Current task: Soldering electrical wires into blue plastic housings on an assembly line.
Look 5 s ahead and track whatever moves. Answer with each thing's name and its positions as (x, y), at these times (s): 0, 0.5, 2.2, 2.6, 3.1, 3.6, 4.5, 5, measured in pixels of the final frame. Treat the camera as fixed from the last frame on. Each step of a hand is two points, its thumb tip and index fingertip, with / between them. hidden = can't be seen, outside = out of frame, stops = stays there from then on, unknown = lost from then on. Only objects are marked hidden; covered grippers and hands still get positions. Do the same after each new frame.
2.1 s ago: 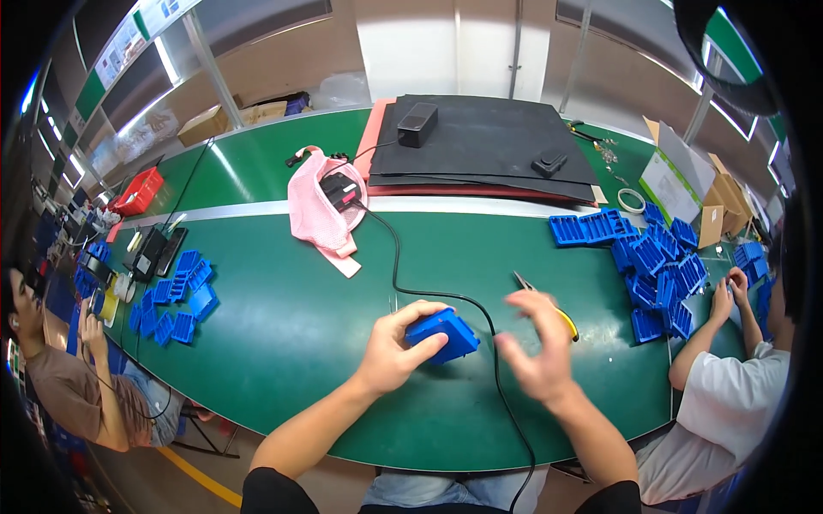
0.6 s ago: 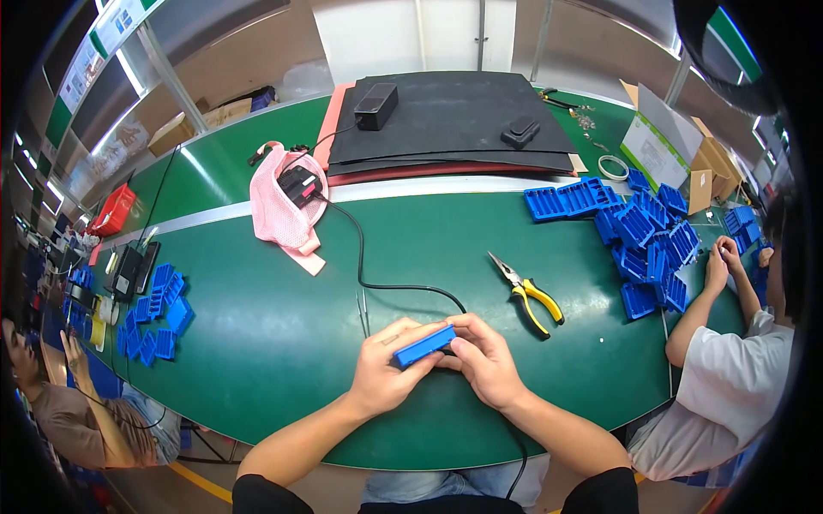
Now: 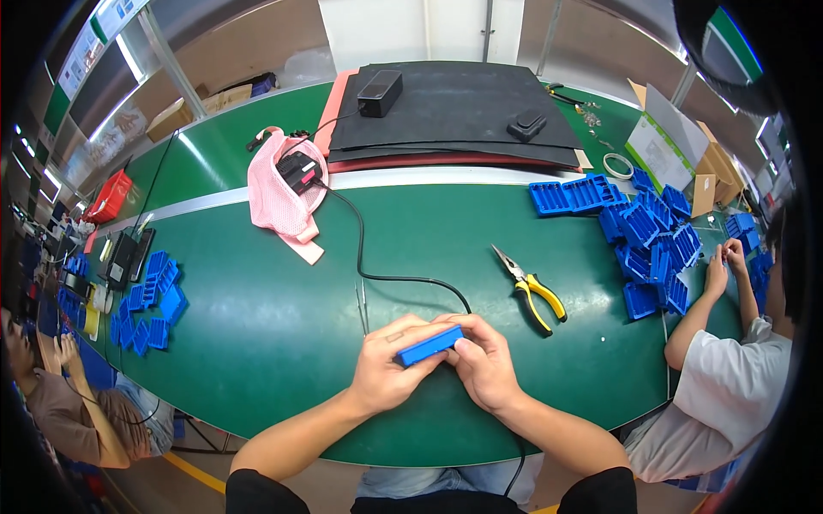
blue plastic housing: (430, 346) (437, 357) (427, 342) (445, 341) (443, 347) (432, 363) (442, 344) (441, 351)
left hand: (444, 355)/(450, 326) (443, 361)/(460, 334) (427, 343)/(426, 329) (441, 348)/(444, 313) (442, 351)/(441, 331) (432, 371)/(434, 348) (425, 336)/(438, 330) (426, 344)/(432, 338)
right hand: (453, 343)/(440, 325) (459, 354)/(444, 335) (431, 358)/(442, 342) (439, 356)/(450, 346) (436, 363)/(447, 349) (428, 376)/(441, 363) (434, 362)/(442, 352) (430, 367)/(439, 356)

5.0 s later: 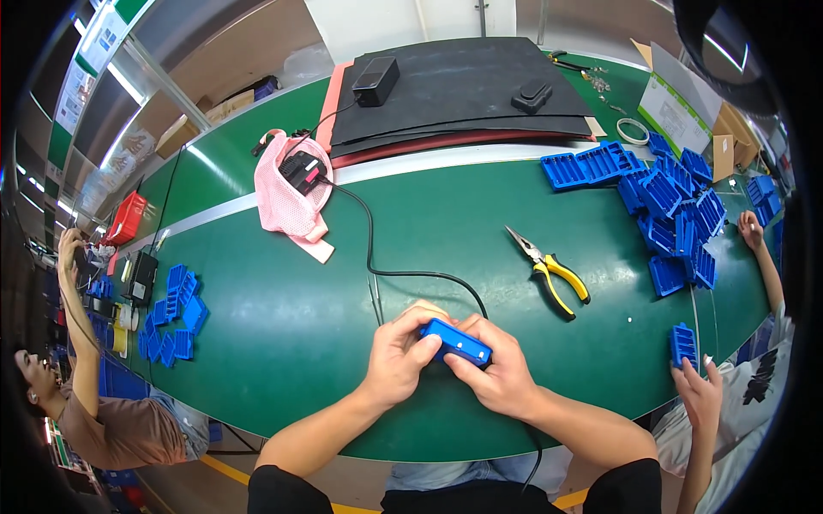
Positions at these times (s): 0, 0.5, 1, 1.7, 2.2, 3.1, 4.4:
blue plastic housing: (457, 343) (452, 357) (464, 325) (449, 332) (451, 324) (452, 319) (442, 339)
left hand: (440, 337)/(447, 330) (433, 352)/(452, 340) (444, 342)/(447, 296) (444, 340)/(445, 314) (428, 338)/(431, 308) (426, 339)/(430, 310) (457, 347)/(460, 310)
right hand: (447, 361)/(455, 349) (452, 366)/(465, 356) (458, 346)/(469, 336) (458, 341)/(456, 320) (461, 340)/(464, 318) (465, 332)/(468, 308) (461, 337)/(449, 314)

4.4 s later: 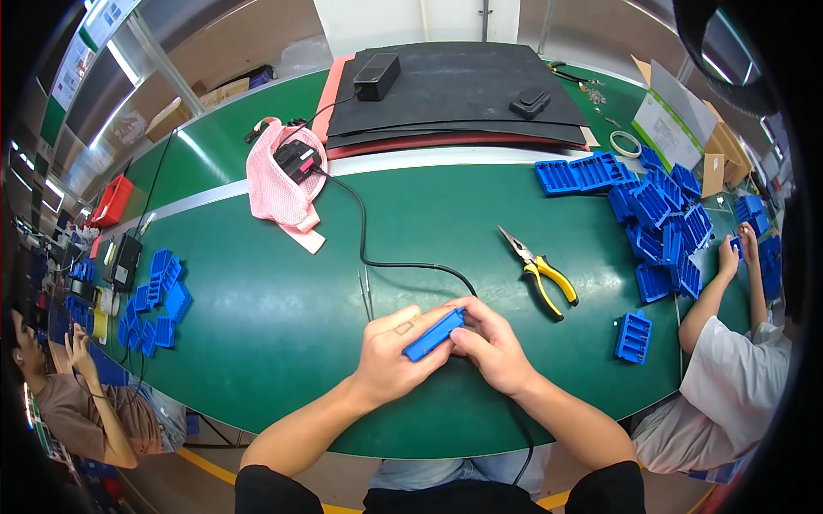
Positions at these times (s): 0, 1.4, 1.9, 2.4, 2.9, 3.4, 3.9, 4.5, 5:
blue plastic housing: (433, 334) (442, 351) (448, 351) (458, 326) (460, 327) (461, 334) (455, 350) (465, 340) (470, 336)
left hand: (448, 343)/(453, 306) (451, 355)/(459, 320) (448, 354)/(461, 320) (440, 334)/(432, 308) (436, 330)/(447, 306) (439, 339)/(448, 319) (433, 353)/(444, 336) (447, 365)/(452, 283) (448, 363)/(454, 299)
right hand: (453, 333)/(440, 311) (459, 350)/(448, 331) (461, 352)/(451, 332) (454, 341)/(456, 323) (442, 339)/(456, 326) (441, 350)/(448, 334) (440, 357)/(452, 344) (461, 316)/(464, 313) (464, 305)/(462, 308)

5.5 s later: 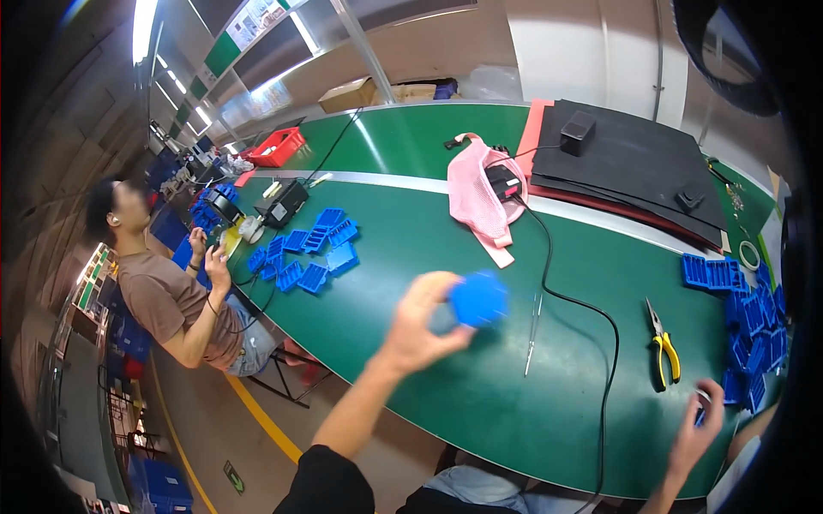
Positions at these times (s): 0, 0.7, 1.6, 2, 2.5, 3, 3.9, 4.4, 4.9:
blue plastic housing: (477, 299) (327, 235) (374, 232) hidden hidden hidden hidden hidden hidden
blue plastic housing: (701, 410) (695, 406) (575, 327) stops
yellow and black needle-nose pliers: (662, 344) (662, 344) (655, 344) (661, 351) (598, 381) (599, 381) (597, 387) (602, 387) (590, 388)
left hand: (464, 328)/(460, 281) (320, 249)/(326, 226) (573, 343)/(581, 317) (572, 325)/(575, 308) (567, 327)/(579, 304) (569, 326)/(582, 305) (567, 326)/(581, 306) (563, 330)/(582, 311) (570, 331)/(585, 305)
right hand: (692, 399)/(699, 383) (673, 418)/(705, 374) (645, 360)/(661, 355) (650, 358)/(650, 357) (585, 395)/(576, 390) (586, 395)/(579, 398) (582, 397)/(581, 409) (589, 401)/(584, 409) (578, 402)/(569, 401)

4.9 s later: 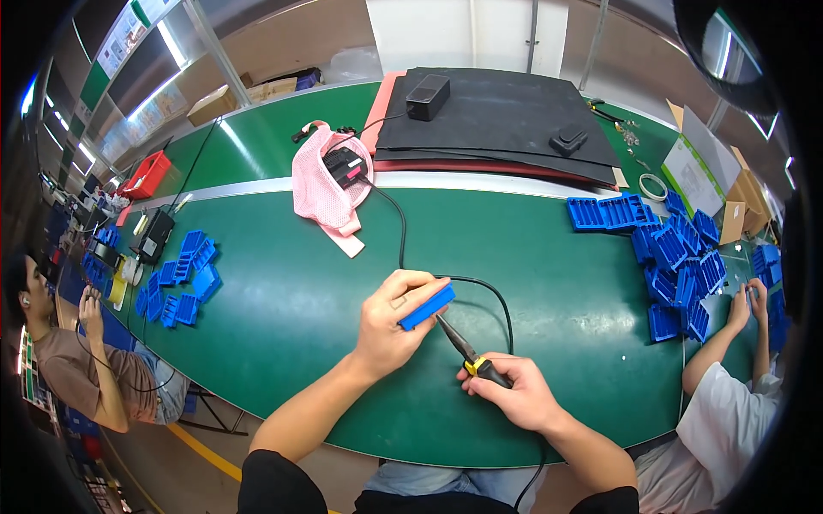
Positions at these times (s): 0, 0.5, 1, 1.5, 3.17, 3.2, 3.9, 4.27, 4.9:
yellow and black needle-nose pliers: (480, 368) (480, 370) (481, 369) (479, 369) (481, 371) (480, 370) (471, 375) (472, 378) (552, 310)
right hand: (473, 383)/(464, 382) (471, 385)/(467, 386) (471, 384)/(471, 389) (469, 385)/(470, 388) (471, 387)/(469, 384) (471, 388)/(467, 384) (465, 394)/(463, 391) (464, 397)/(471, 401) (541, 329)/(551, 320)

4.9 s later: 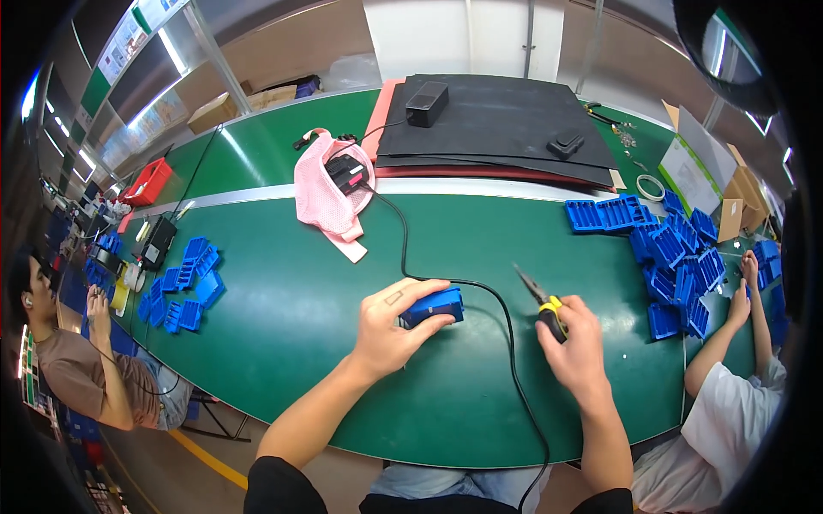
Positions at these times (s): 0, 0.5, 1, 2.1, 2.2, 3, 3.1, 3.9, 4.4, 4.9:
blue plastic housing: (432, 308) (474, 340) (484, 360) (491, 367) (494, 357) (480, 376) (481, 374) (482, 378) (491, 346) (489, 348)
left hand: (445, 316)/(446, 283) (468, 344)/(474, 310) (455, 362)/(467, 338) (452, 385)/(467, 364) (459, 378)/(473, 352) (458, 354)/(472, 350) (460, 353)/(474, 347) (464, 362)/(468, 358) (477, 366)/(484, 338) (480, 364)/(490, 333)
right hand: (539, 329)/(548, 320) (490, 359)/(501, 306) (486, 374)/(488, 354) (496, 374)/(495, 356) (498, 370)/(498, 353) (487, 381)/(482, 370) (488, 378)/(484, 367) (482, 382)/(482, 368) (494, 359)/(496, 342) (492, 358)/(491, 329)

